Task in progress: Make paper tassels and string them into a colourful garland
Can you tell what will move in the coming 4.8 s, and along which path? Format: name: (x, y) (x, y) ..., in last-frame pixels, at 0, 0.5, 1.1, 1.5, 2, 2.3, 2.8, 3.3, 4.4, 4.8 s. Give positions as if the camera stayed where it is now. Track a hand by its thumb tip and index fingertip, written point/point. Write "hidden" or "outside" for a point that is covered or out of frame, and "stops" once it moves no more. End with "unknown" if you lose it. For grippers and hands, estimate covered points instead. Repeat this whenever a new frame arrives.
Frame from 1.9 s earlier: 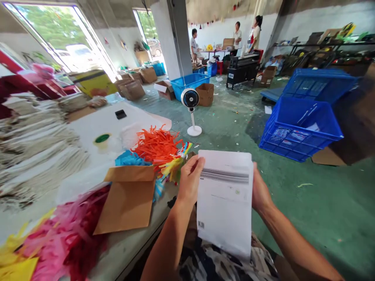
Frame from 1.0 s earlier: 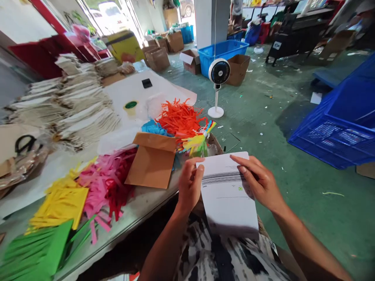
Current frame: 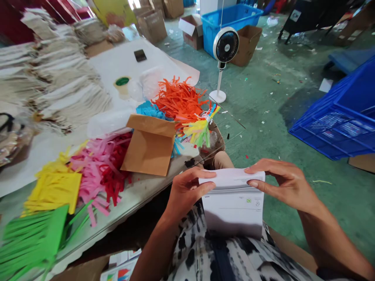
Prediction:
white envelope printed with a tassel garland picture: (233, 203) (233, 204) (232, 200) (232, 201) (234, 197) (234, 193) (231, 199) (240, 160) (216, 195) (215, 195)
left hand: (215, 185)/(214, 178) (224, 185)/(228, 174) (223, 182)/(226, 176) (221, 187)/(223, 180) (221, 188)/(223, 169) (223, 191)/(225, 175) (222, 197)/(220, 174) (237, 196)/(221, 148) (194, 164)/(198, 161) (203, 163)/(204, 161)
right hand: (250, 183)/(247, 174) (243, 185)/(234, 175) (242, 182)/(240, 175) (247, 185)/(245, 179) (249, 185)/(242, 167) (251, 188)/(244, 176) (250, 199)/(245, 188) (233, 198)/(229, 161) (231, 162)/(225, 160) (224, 164)/(219, 154)

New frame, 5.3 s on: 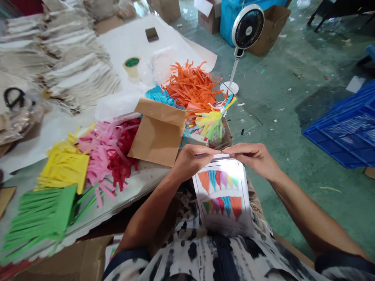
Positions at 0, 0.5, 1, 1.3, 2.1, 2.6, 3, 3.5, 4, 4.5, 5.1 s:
white envelope printed with a tassel garland picture: (222, 193) (225, 195) (226, 194) (229, 196) (179, 179) (155, 139) (167, 137) (162, 136) (165, 134) (172, 127) (181, 126)
multicoloured paper tassel bundle: (212, 121) (212, 121) (212, 121) (212, 121) (212, 121) (212, 121) (208, 120) (202, 119) (217, 130) (208, 144) (213, 146)
left hand: (214, 155)/(221, 152) (217, 161)/(218, 158) (209, 157)/(219, 150) (197, 157)/(221, 158) (160, 167)/(166, 153) (169, 132)/(171, 118) (203, 129)/(192, 104) (191, 140)/(191, 139) (197, 139)/(196, 130) (183, 142)/(165, 134) (175, 138)/(171, 137)
right hand: (232, 155)/(225, 153) (235, 156)/(229, 156) (239, 154)/(231, 154) (241, 149)/(232, 148) (214, 153)/(206, 145) (219, 119)/(211, 107) unknown

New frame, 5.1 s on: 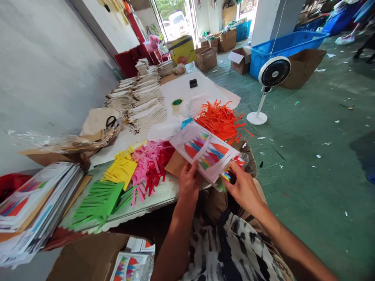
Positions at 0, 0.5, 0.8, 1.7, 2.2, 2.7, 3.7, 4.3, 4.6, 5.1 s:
white envelope printed with a tassel garland picture: (204, 151) (197, 154) (196, 153) (213, 169) (204, 159) (241, 164) (238, 213) (241, 218) stops
left hand: (197, 160)/(195, 158) (191, 164)/(188, 161) (192, 164)/(188, 161) (197, 164)/(199, 160) (191, 158)/(195, 154) (239, 199)/(237, 187) (220, 205)/(222, 195) (218, 207)/(217, 188) (221, 204)/(223, 194) (222, 194)/(219, 184)
right hand: (224, 177)/(222, 171) (229, 187)/(228, 177) (235, 185)/(230, 174) (242, 184)/(220, 181) (259, 183)/(241, 170) (262, 176)/(256, 167) (254, 206)/(264, 181) (262, 218)/(268, 198) (270, 210)/(267, 201) (268, 204)/(264, 196)

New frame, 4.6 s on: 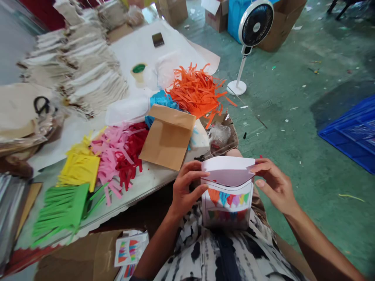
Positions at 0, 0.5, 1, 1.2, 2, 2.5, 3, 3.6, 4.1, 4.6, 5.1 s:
white envelope printed with a tassel garland picture: (227, 195) (228, 199) (230, 201) (231, 202) (232, 200) (234, 200) stops
left hand: (207, 185)/(208, 175) (206, 175)/(202, 166) (218, 176)/(223, 170) (218, 177)/(226, 175) (213, 177)/(223, 175) (213, 178)/(223, 177) (214, 177)/(223, 178) (215, 176)/(223, 176) (221, 178)/(225, 172) (235, 179)/(243, 175) (235, 186)/(244, 180)
right hand: (254, 180)/(251, 173) (252, 176)/(249, 170) (247, 177)/(239, 172) (248, 178)/(240, 175) (258, 179)/(243, 174) (258, 178)/(245, 174) (259, 191)/(247, 175) (262, 190)/(261, 188) (262, 191)/(262, 188) (260, 191)/(258, 185) (263, 185)/(257, 180)

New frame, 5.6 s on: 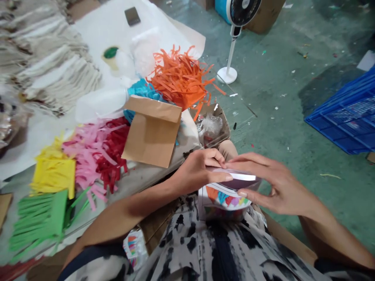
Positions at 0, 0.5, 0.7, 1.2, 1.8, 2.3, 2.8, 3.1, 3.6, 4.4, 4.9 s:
white envelope printed with a tassel garland picture: (226, 197) (223, 197) (221, 200) (219, 202) (213, 202) (213, 201) (219, 200) stops
left hand: (236, 181)/(226, 170) (205, 169)/(206, 168) (207, 173)/(210, 170) (203, 176)/(210, 171) (206, 182)/(210, 174) (206, 183)/(209, 164) (214, 185)/(216, 163) (211, 186)/(217, 164) (213, 189)/(219, 170) (203, 181)/(214, 170) (206, 175)/(216, 166)
right hand: (239, 189)/(230, 173) (240, 185)/(228, 174) (240, 188)/(223, 176) (237, 194)/(221, 178) (232, 194)/(213, 184) (235, 194)/(219, 186) (223, 184)/(202, 170) (223, 182)/(201, 173) (219, 182)/(201, 177) (230, 172)/(207, 166) (231, 178)/(212, 176)

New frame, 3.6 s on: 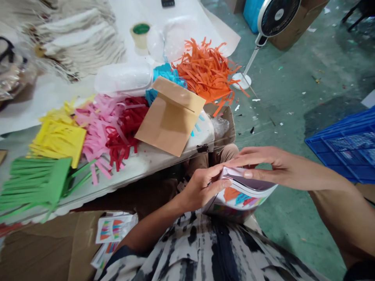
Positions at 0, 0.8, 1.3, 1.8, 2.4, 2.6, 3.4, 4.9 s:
white envelope printed with a tassel garland picture: (240, 196) (241, 195) (242, 194) (240, 194) (240, 189) (238, 186) (208, 147) (195, 139)
left hand: (233, 183)/(237, 167) (229, 172)/(239, 165) (229, 168)/(239, 162) (236, 186)/(243, 155) (234, 190)/(225, 172) (237, 195)/(225, 175) (209, 143)/(211, 125) (210, 185)/(205, 152)
right hand: (244, 177)/(224, 169) (254, 169)/(234, 159) (257, 175)/(240, 169) (249, 174)/(236, 161) (256, 194)/(271, 145) (244, 196)/(254, 160) (228, 168)/(225, 150) (230, 162)/(218, 152)

